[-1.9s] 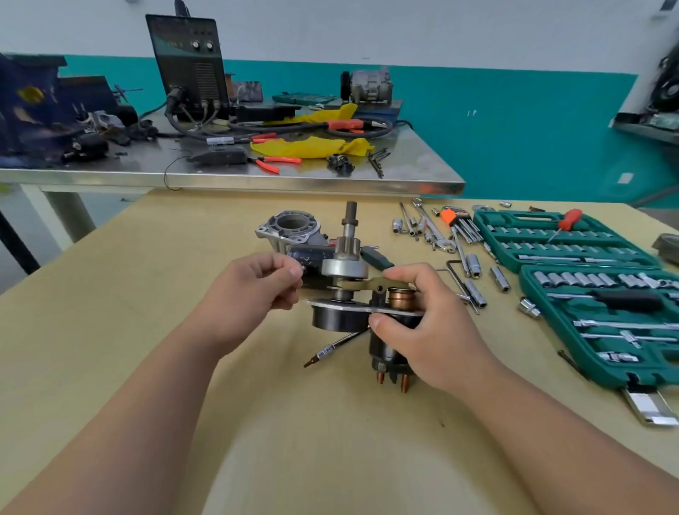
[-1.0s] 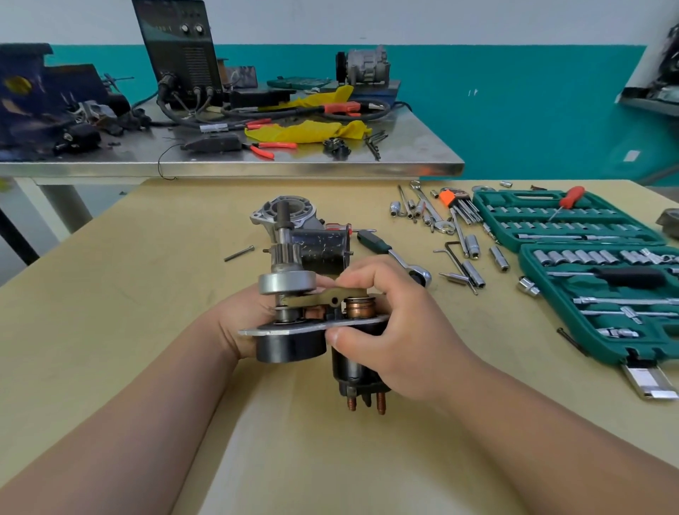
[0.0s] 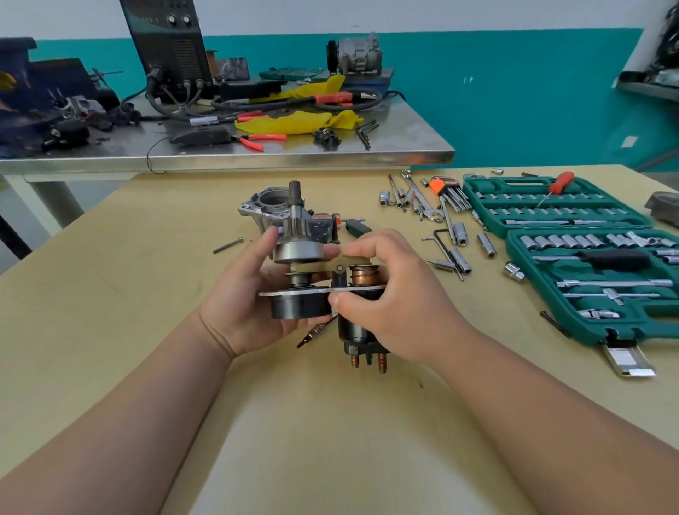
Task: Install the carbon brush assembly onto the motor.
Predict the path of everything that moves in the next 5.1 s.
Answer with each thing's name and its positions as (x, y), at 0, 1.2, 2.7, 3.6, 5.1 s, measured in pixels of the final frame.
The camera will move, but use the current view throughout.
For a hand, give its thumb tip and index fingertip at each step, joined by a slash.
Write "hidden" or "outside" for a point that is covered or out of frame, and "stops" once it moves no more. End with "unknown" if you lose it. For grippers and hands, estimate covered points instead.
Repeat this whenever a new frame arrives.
starter drive assembly with solenoid: (327, 291) (314, 302) (247, 248) (262, 251) (292, 310)
black cylindrical motor body: (319, 229) (319, 229) hidden (341, 151) (285, 249)
left hand: (288, 233)/(342, 257) (333, 285)/(311, 233) (239, 265)/(222, 222) (264, 276)/(226, 215) (274, 309)/(242, 236)
right hand: (325, 294)/(338, 253) (327, 309)/(328, 260) (276, 164)/(270, 237) (324, 101)/(336, 118) (304, 227)/(300, 197)

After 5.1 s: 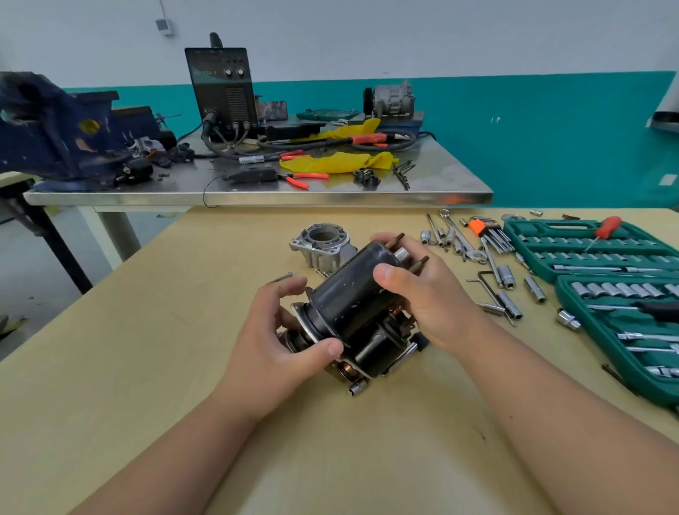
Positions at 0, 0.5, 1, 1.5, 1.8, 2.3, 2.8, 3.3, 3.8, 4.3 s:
starter drive assembly with solenoid: (359, 353) (343, 328) (368, 357) (377, 365) (361, 368) (341, 292) (312, 308) (297, 316) (293, 321) (288, 294)
black cylindrical motor body: (350, 292) (440, 234) (445, 265) (449, 300) (447, 308) (440, 276) (356, 248) (346, 266) (348, 284) (348, 284)
left hand: (343, 351)/(312, 279) (337, 334)/(310, 279) (386, 396)/(366, 322) (390, 329)/(377, 301) (412, 320)/(386, 316) (346, 218)/(316, 217) (277, 241)/(283, 223) (302, 284)/(302, 248) (292, 284)/(302, 251) (309, 300)/(311, 266)
right hand: (373, 274)/(367, 244) (460, 202)/(414, 200) (453, 221)/(418, 234) (448, 247)/(448, 244) (440, 253)/(446, 248) (446, 222)/(449, 206) (335, 192)/(359, 149) (325, 194)/(357, 162) (326, 269)/(338, 209) (331, 268)/(340, 215)

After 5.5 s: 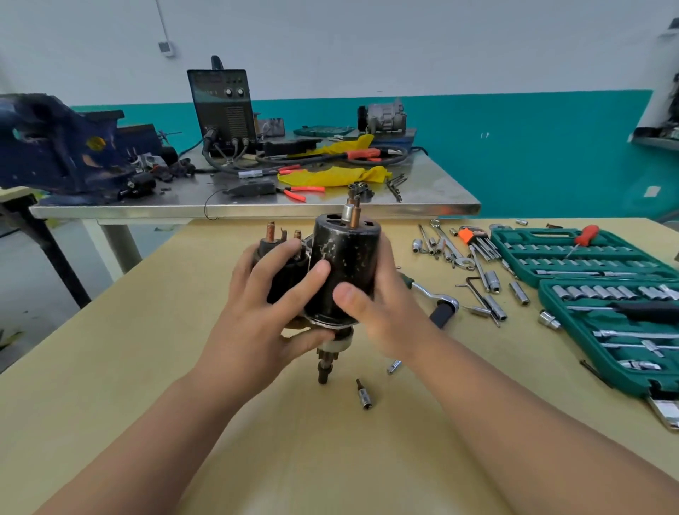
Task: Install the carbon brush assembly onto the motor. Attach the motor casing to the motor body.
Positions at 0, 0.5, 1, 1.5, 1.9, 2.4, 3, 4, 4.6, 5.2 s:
starter drive assembly with solenoid: (297, 292) (338, 310) (317, 320) (297, 310) (310, 303) (323, 296) (321, 292) (347, 290) (360, 308) (355, 310)
black cylindrical motor body: (342, 268) (336, 255) (337, 293) (338, 331) (335, 318) (296, 332) (305, 339) (323, 336) (315, 333) (311, 341)
silver aluminum motor casing: (324, 249) (324, 249) (324, 249) (324, 249) (324, 249) (324, 245) (325, 242) (306, 202) (310, 259) (304, 266)
left hand: (332, 321)/(321, 263) (323, 279)/(314, 288) (305, 284)/(292, 304) (301, 287)/(299, 300) (301, 273)/(306, 288) (295, 253)/(326, 272) (284, 287)/(310, 293) (308, 288)/(327, 291) (345, 310)/(325, 271) (324, 292)/(327, 264)
right hand: (322, 284)/(343, 222) (349, 236)/(334, 230) (339, 267)/(318, 289) (312, 243)/(310, 241) (293, 232)/(306, 257) (279, 244)/(271, 244) (319, 273)/(325, 254) (309, 191)/(312, 146) (318, 265)/(326, 213) (321, 275)/(318, 217)

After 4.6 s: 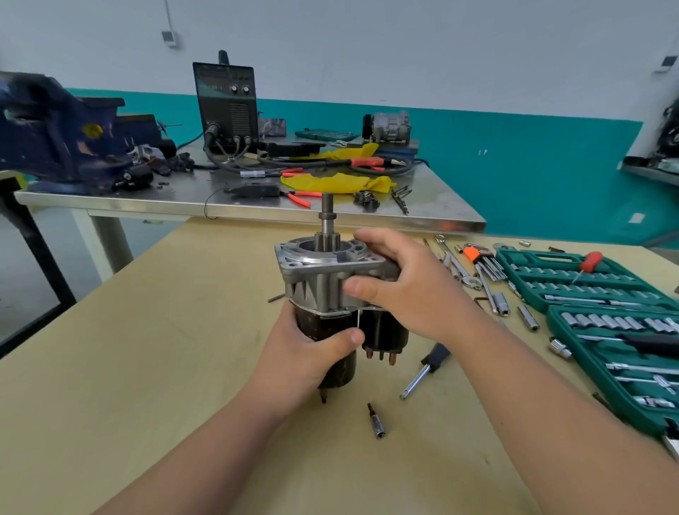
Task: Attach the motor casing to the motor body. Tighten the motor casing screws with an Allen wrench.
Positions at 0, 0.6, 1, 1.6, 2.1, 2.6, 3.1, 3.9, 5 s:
starter drive assembly with solenoid: (380, 331) (377, 334) (376, 339) (344, 314) (300, 303) (280, 289) (293, 301) (300, 309) (300, 306)
black cylindrical motor body: (331, 356) (329, 365) (326, 368) (297, 344) (256, 335) (239, 326) (246, 328) stops
silver aluminum motor casing: (331, 276) (327, 284) (324, 285) (299, 272) (259, 264) (231, 253) (245, 256) (259, 261) (250, 259)
long casing screw: hidden hidden hidden hidden (334, 295) hidden hidden (310, 211) (261, 239)
left hand: (367, 334)/(342, 288) (350, 316)/(344, 280) (351, 327)/(341, 286) (309, 308)/(308, 281) (257, 296)/(260, 269) (235, 283)/(240, 260) (260, 292)/(269, 268) (267, 293)/(278, 273) (264, 290)/(277, 275)
right hand: (340, 284)/(348, 228) (344, 294)/(342, 232) (355, 302)/(347, 243) (479, 290)/(471, 302) (345, 361)/(339, 357) (324, 280)/(331, 280) (323, 289)/(325, 296) (323, 191)/(319, 189) (269, 227)/(260, 242)

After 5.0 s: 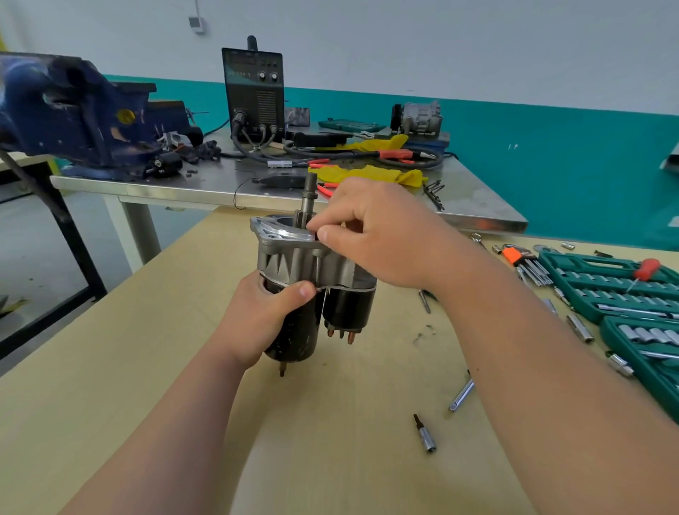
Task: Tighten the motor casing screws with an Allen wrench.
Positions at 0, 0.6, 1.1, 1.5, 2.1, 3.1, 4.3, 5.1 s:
starter drive assembly with solenoid: (346, 308) (343, 306) (347, 308) (345, 311) (350, 322) (333, 294) (419, 316) (449, 328)
black cylindrical motor body: (294, 329) (293, 324) (296, 327) (295, 330) (301, 341) (287, 322) (373, 347) (401, 355)
silver aluminum motor casing: (303, 257) (299, 252) (304, 253) (299, 256) (299, 269) (286, 248) (375, 267) (411, 275)
left hand: (312, 289)/(320, 273) (302, 272)/(309, 279) (305, 276)/(313, 281) (304, 279)/(312, 284) (317, 291)/(320, 280) (296, 280)/(301, 266) (386, 304)/(377, 286) (422, 321)/(409, 298)
right hand: (321, 222)/(309, 238) (319, 245)/(305, 230) (316, 258)/(314, 235) (316, 265)/(319, 239) (326, 277)/(325, 263) (301, 206)/(286, 214) (444, 240)/(438, 233) (536, 320)/(534, 312)

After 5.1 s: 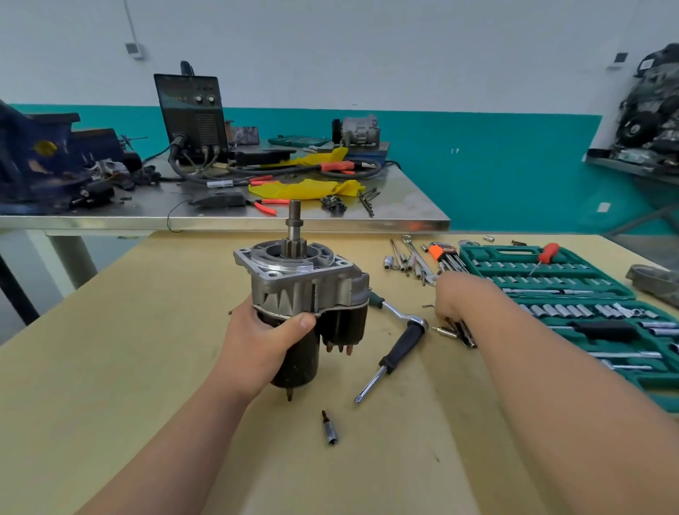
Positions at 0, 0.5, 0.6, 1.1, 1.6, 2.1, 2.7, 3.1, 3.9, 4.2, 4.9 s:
starter drive assembly with solenoid: (342, 325) (352, 342) (347, 335) (334, 327) (326, 317) (324, 316) (326, 318) (328, 319) (331, 324) stops
black cylindrical motor body: (297, 356) (303, 366) (298, 361) (287, 353) (282, 347) (279, 348) (279, 348) (280, 349) (283, 352) stops
silver aluminum motor casing: (303, 280) (326, 291) (316, 284) (298, 280) (281, 274) (279, 273) (284, 275) (286, 276) (292, 280) stops
silver Allen wrench: (430, 307) (379, 224) (389, 213) (355, 208) (379, 287) stops
black Allen wrench: (462, 334) (462, 334) (462, 334) (462, 334) (462, 334) (468, 337) (310, 201) (287, 200) (284, 201) (289, 202) (292, 203)
left hand: (310, 321)/(308, 302) (331, 331)/(325, 290) (320, 323)/(317, 288) (300, 316)/(305, 291) (283, 308)/(291, 303) (281, 305)/(280, 324) (285, 309)/(293, 314) (286, 308)/(294, 302) (289, 312)/(289, 315) (288, 310)/(289, 308) (294, 311)/(287, 311)
right hand: (448, 309)/(446, 302) (382, 218)/(374, 204) (389, 209)/(380, 201) (369, 199)/(355, 198) (442, 297)/(446, 305) (466, 317)/(470, 316) (314, 189)/(305, 167) (289, 190)/(277, 173) (273, 203)/(283, 218) (283, 212)/(284, 224) (282, 220)/(301, 227)

